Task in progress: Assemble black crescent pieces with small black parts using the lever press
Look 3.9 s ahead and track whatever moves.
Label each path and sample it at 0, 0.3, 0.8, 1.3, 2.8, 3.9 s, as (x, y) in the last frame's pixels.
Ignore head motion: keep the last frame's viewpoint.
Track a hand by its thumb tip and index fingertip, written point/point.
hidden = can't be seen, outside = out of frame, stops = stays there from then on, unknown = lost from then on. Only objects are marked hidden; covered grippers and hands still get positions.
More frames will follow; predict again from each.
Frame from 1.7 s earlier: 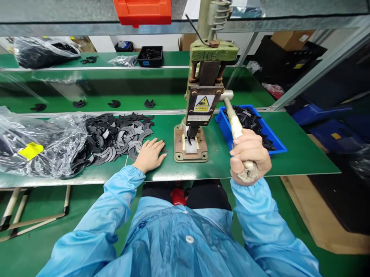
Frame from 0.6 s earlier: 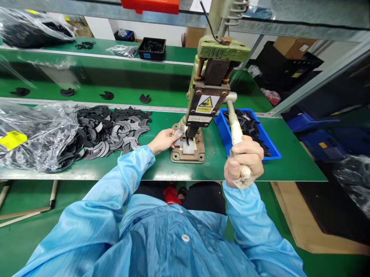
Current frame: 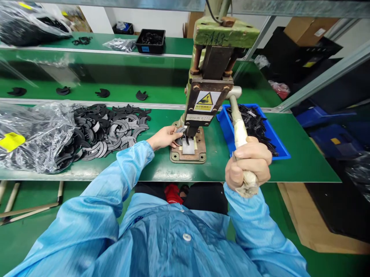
tape-wrapped press lever: (240, 134) (240, 133) (244, 133) (341, 76) stops
black crescent piece with small black part: (187, 139) (187, 139) (187, 139) (175, 151) (177, 167) (169, 99)
black crescent piece: (180, 132) (180, 134) (180, 137) (164, 152) (172, 171) (169, 99)
left hand: (187, 134)/(177, 135) (186, 135)/(178, 136) (186, 134)/(179, 137) (165, 152)/(160, 156) (173, 166)/(168, 166) (171, 125)/(173, 122)
right hand: (233, 167)/(235, 166) (234, 166)/(235, 166) (241, 159)/(245, 156) unknown

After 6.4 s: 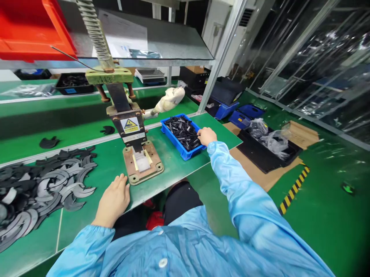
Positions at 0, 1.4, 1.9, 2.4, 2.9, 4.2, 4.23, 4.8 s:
tape-wrapped press lever: (166, 102) (166, 102) (162, 103) (161, 134) (160, 137) (162, 136) stops
small black part: hidden (151, 188) (135, 155) (139, 153) hidden hidden hidden hidden
black crescent piece: hidden hidden hidden hidden hidden (124, 158) (125, 155) (134, 159)
left hand: (129, 186)/(129, 177) (144, 193)/(146, 189) (132, 158)/(136, 156) (133, 159)/(139, 156) (104, 191)/(103, 184) (125, 162)/(118, 169) (125, 160)/(120, 167) (138, 152)/(130, 156)
right hand: (195, 133)/(197, 130) (154, 188)/(153, 184) (176, 98)/(167, 72) (163, 157)/(173, 161) (163, 163)/(166, 155) (161, 161)/(168, 161) stops

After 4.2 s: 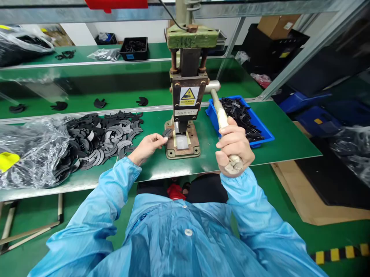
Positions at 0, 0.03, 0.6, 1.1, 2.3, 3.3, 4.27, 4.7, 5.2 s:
black crescent piece: (168, 134) (169, 131) (176, 137) (177, 137) (180, 134) stops
black crescent piece: hidden hidden hidden hidden (135, 165) (169, 129) (173, 129) (173, 129) (172, 132)
left hand: (169, 138)/(161, 143) (169, 136)/(162, 141) (180, 131)/(173, 133) (182, 134)/(178, 133) (139, 167)/(135, 158) (174, 134)/(170, 134) stops

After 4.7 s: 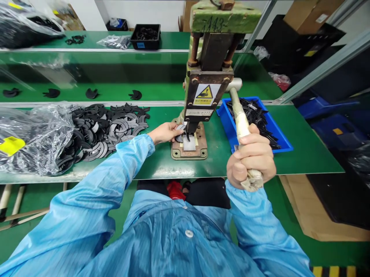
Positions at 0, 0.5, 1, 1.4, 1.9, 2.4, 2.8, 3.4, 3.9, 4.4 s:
tape-wrapped press lever: (242, 127) (241, 126) (340, 58) stops
small black part: hidden hidden (172, 143) (172, 162) (169, 165) (174, 167) (166, 128) hidden hidden hidden
black crescent piece: (188, 135) (188, 135) (174, 142) (175, 165) (171, 169) (175, 171) (166, 129) hidden hidden hidden
black crescent piece: (180, 129) (180, 131) (164, 143) (161, 166) (163, 167) (172, 174) (165, 129) hidden hidden hidden
left hand: (185, 133)/(179, 134) (184, 131)/(179, 134) (170, 140)/(162, 146) (168, 164)/(160, 166) (167, 162)/(160, 163) (174, 166)/(170, 167) (167, 122)/(160, 127) (169, 134)/(165, 134) (169, 151)/(164, 149) (171, 152)/(168, 151)
right hand: (237, 164)/(238, 166) (235, 162)/(237, 165) (249, 116)/(284, 90) (170, 166)/(173, 162) (174, 171)/(172, 168) (179, 175)/(176, 172) (209, 158)/(208, 152) (213, 158)/(209, 155) (261, 139)/(256, 137) (238, 129)/(241, 122)

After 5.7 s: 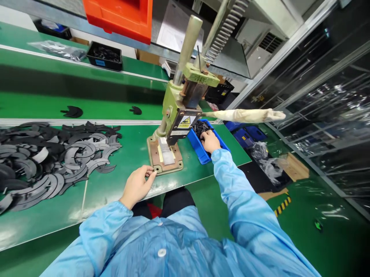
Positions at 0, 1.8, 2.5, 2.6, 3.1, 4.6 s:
tape-wrapped press lever: (243, 115) (244, 116) (211, 141) (207, 141) stops
black crescent piece: hidden hidden hidden hidden (108, 148) (163, 150)
left hand: (155, 172)/(153, 171) (158, 149)/(161, 148) (161, 151)/(165, 150) (160, 151)/(163, 149) (110, 152)/(107, 143) (167, 147)/(161, 147)
right hand: (199, 140)/(201, 135) (283, 122)/(265, 90) (214, 165)/(215, 167) (210, 167)/(211, 168) (208, 165)/(208, 166) (212, 167)/(210, 168)

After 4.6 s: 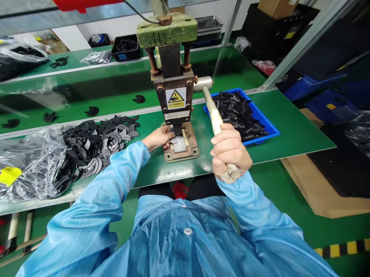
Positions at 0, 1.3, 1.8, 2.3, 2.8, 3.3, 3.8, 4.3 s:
black crescent piece: hidden hidden (123, 154) (131, 149) (148, 144) (165, 132) (169, 134) (170, 135)
left hand: (178, 133)/(172, 134) (176, 133)/(172, 135) (125, 158)/(128, 150) (128, 152)/(131, 146) (147, 146)/(151, 139) (169, 134)/(164, 132) (173, 134)/(166, 136) (174, 134)/(166, 137)
right hand: (213, 160)/(215, 161) (212, 158)/(215, 160) (211, 158)/(216, 158) (210, 157)/(216, 157) (209, 157)/(216, 158) (210, 157)/(216, 159) (211, 158)/(215, 159) (217, 154)/(221, 152)

